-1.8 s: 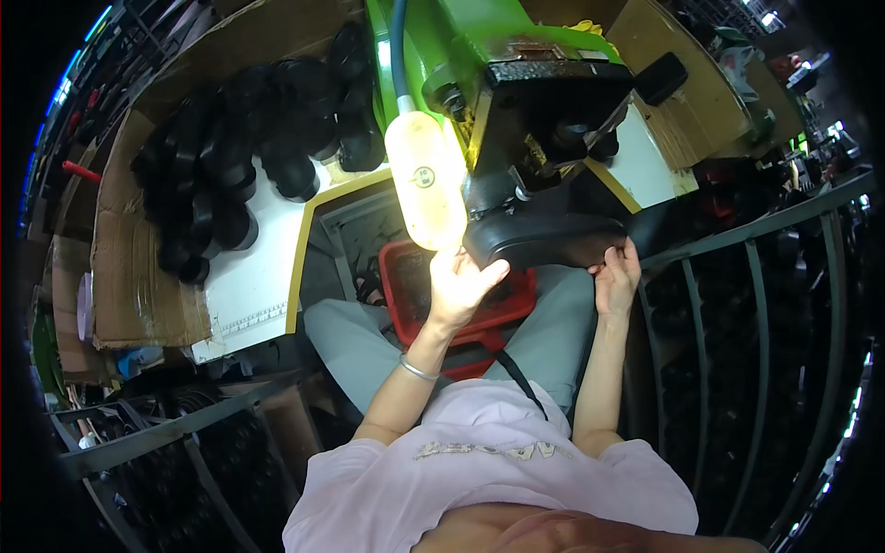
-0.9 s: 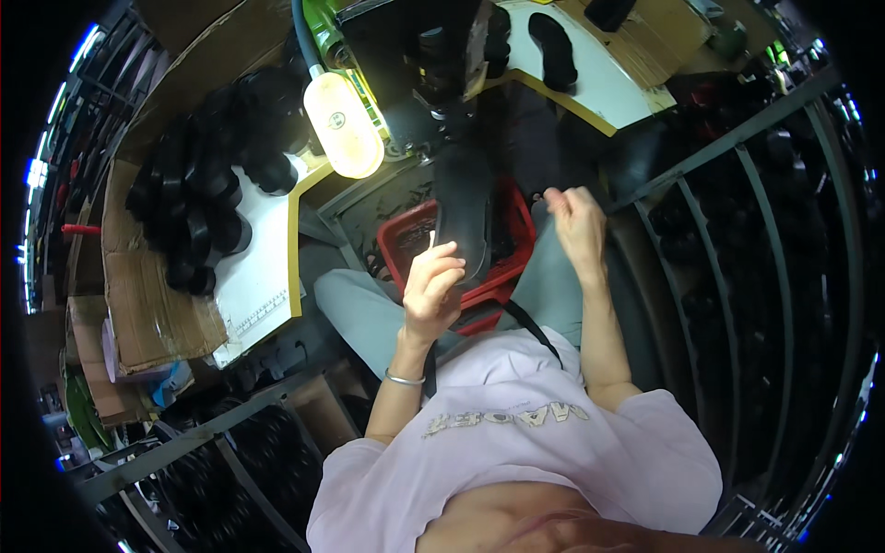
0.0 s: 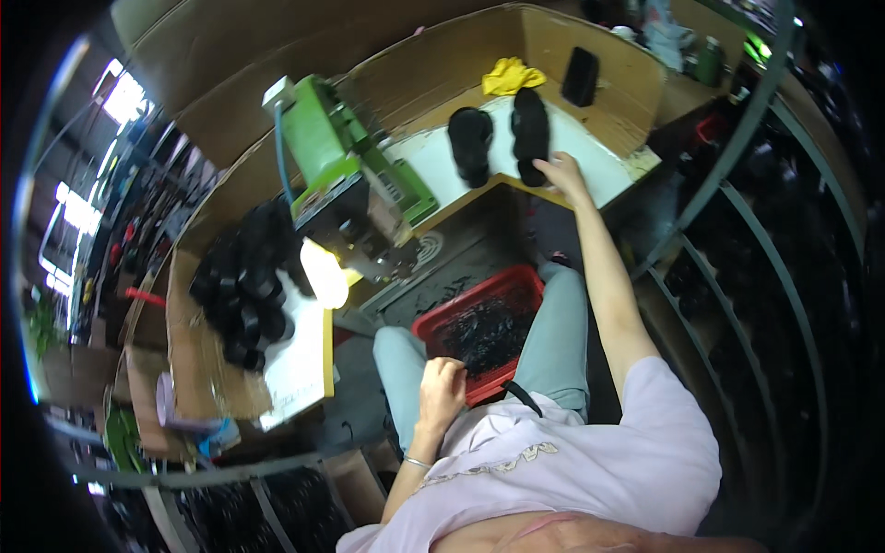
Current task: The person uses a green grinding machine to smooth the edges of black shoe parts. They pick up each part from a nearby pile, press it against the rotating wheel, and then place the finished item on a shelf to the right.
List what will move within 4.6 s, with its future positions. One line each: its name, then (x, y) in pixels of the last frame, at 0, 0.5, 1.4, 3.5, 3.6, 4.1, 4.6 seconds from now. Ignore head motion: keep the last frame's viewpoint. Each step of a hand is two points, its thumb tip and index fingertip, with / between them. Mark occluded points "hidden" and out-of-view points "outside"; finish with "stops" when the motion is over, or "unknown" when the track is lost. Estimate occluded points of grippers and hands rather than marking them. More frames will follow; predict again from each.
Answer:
black shoe sole: hidden hidden (355, 321) (468, 307) (470, 319) (497, 297) (508, 283)
left hand: (463, 373)/(463, 367) (383, 350)/(377, 346) (353, 370)/(325, 361) (459, 303)/(451, 293) (455, 309)/(446, 299) (454, 311)/(441, 299) (462, 297)/(455, 289)
right hand: (537, 163)/(552, 156) (556, 166)/(570, 138) (478, 311)/(484, 276) (471, 359)/(466, 329) (479, 367)/(467, 344) (551, 276)/(553, 256) (565, 255)/(568, 235)

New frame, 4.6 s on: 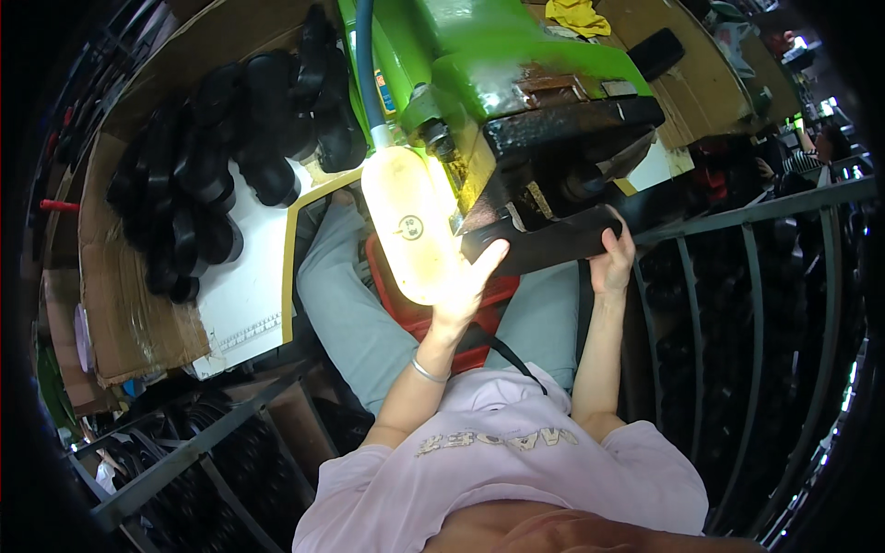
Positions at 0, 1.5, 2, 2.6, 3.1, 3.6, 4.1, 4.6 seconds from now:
black shoe sole: (539, 242) (504, 242) (512, 233) (500, 248) (473, 251) (474, 250) (468, 249) (469, 255)
left hand: (487, 248)/(481, 236) (423, 263)/(412, 238) (456, 256)/(434, 234) (449, 280)/(423, 264) (413, 264)/(391, 259) (450, 286)/(418, 267) (455, 277)/(422, 253) (465, 282)/(445, 246)
right hand: (605, 231)/(605, 207) (582, 217)/(599, 169) (586, 222)/(609, 172) (537, 257)/(569, 200) (510, 258)/(551, 203) (492, 269)/(530, 223) (472, 269)/(508, 228) (486, 273)/(517, 220)

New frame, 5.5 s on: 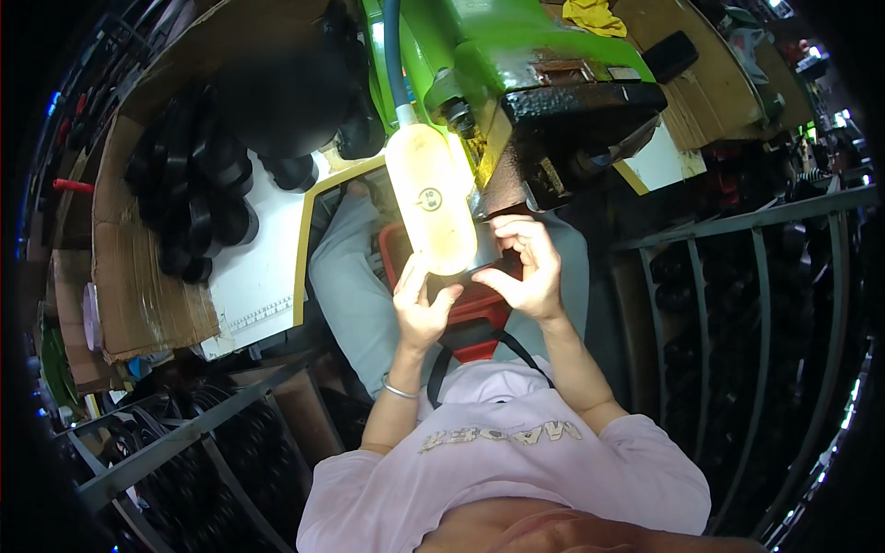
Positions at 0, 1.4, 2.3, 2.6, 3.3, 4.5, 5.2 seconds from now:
black shoe sole: (473, 256) (458, 271) (515, 256) (527, 249) (640, 88) hidden hidden
black shoe sole: hidden hidden hidden hidden hidden (291, 182) (512, 269)
left hand: (459, 286)/(435, 254) (466, 292)/(427, 241) (475, 270)/(452, 235) (465, 284)/(435, 245) (511, 262)/(519, 247) (299, 239)/(265, 225) (523, 273)/(515, 243)
right hand: (473, 277)/(500, 227) (469, 279)/(495, 236) (563, 274)/(566, 256) (596, 245)/(607, 218) (644, 105)/(637, 101) (527, 237)/(526, 227) (506, 325)/(489, 302)

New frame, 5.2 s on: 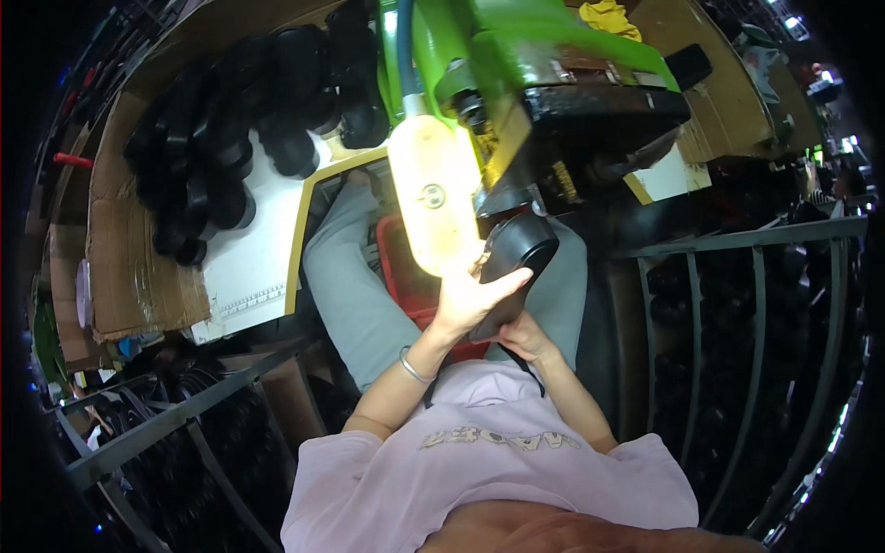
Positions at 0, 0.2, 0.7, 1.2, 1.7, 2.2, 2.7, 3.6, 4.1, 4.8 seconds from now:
black shoe sole: (509, 271) (499, 276) (541, 262) (523, 233) (550, 227) (492, 240) (439, 260) (433, 284) (494, 253) (493, 270)
left hand: (521, 276)/(514, 246) (501, 262)/(494, 238) (513, 280)/(496, 246) (481, 280)/(460, 243) (501, 259)/(485, 230) (413, 271)/(395, 238) (400, 297)/(366, 265) (420, 318)/(396, 298) (492, 241)/(482, 232) (486, 249)/(478, 243)
right hand: (499, 328)/(484, 302) (486, 340)/(476, 316) (597, 273)/(602, 250) (608, 202)/(618, 166) (633, 193)/(651, 158) (570, 223)/(593, 177) (521, 239)/(547, 190) (477, 247)/(508, 201) (458, 307)/(458, 269) (443, 343)/(439, 304)

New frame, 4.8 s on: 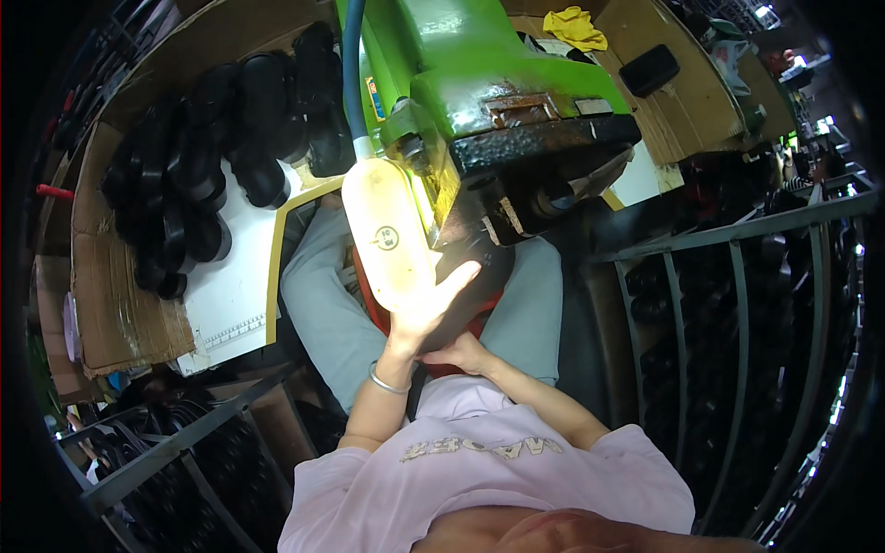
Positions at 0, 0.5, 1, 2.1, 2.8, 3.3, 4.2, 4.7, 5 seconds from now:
black shoe sole: (467, 288) (493, 277) (483, 258) (528, 248) (517, 244) (460, 259) (486, 256) (483, 254) (517, 244)
left hand: (458, 268)/(450, 263) (465, 278)/(456, 260) (414, 287)/(399, 256) (469, 258)/(455, 249) (458, 264)/(441, 256) (390, 286)/(373, 280) (417, 266)/(406, 248) (428, 264)/(400, 257) (472, 259)/(437, 230)
right hand: (424, 361)/(417, 323) (537, 308)/(534, 280) (552, 246)/(560, 205) (596, 223)/(602, 191) (578, 235)/(596, 192) (521, 256)/(542, 204) (553, 254)/(574, 202) (548, 252)/(567, 201) (579, 247)/(604, 199)

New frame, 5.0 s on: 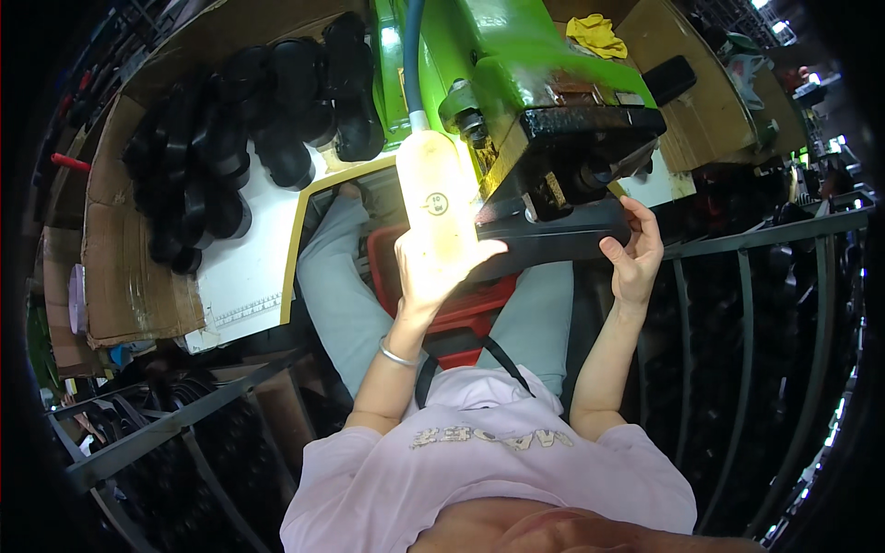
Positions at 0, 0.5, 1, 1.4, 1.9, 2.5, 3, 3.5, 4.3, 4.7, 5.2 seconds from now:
black shoe sole: (539, 235) (488, 249) (508, 241) (501, 244) (450, 263) (482, 249) (475, 256) (458, 279) (486, 280) (534, 271) (552, 68)
left hand: (496, 247)/(464, 217) (420, 260)/(392, 261) (482, 266)/(454, 237) (462, 263)/(435, 240) (423, 282)/(388, 270) (468, 278)/(436, 258) (453, 283)/(425, 266) (466, 305)/(431, 269) (471, 280)/(455, 258) (503, 309)/(507, 295) (405, 365)/(397, 364)
right hand: (597, 242)/(622, 198) (540, 250)/(565, 202) (553, 249)/(582, 203) (541, 249)/(566, 202) (486, 276)/(516, 222) (497, 268)/(532, 227) (484, 275)/(516, 229) (459, 295)/(493, 261) (521, 316)/(521, 296) (582, 271)/(564, 245) (561, 78)/(563, 76)

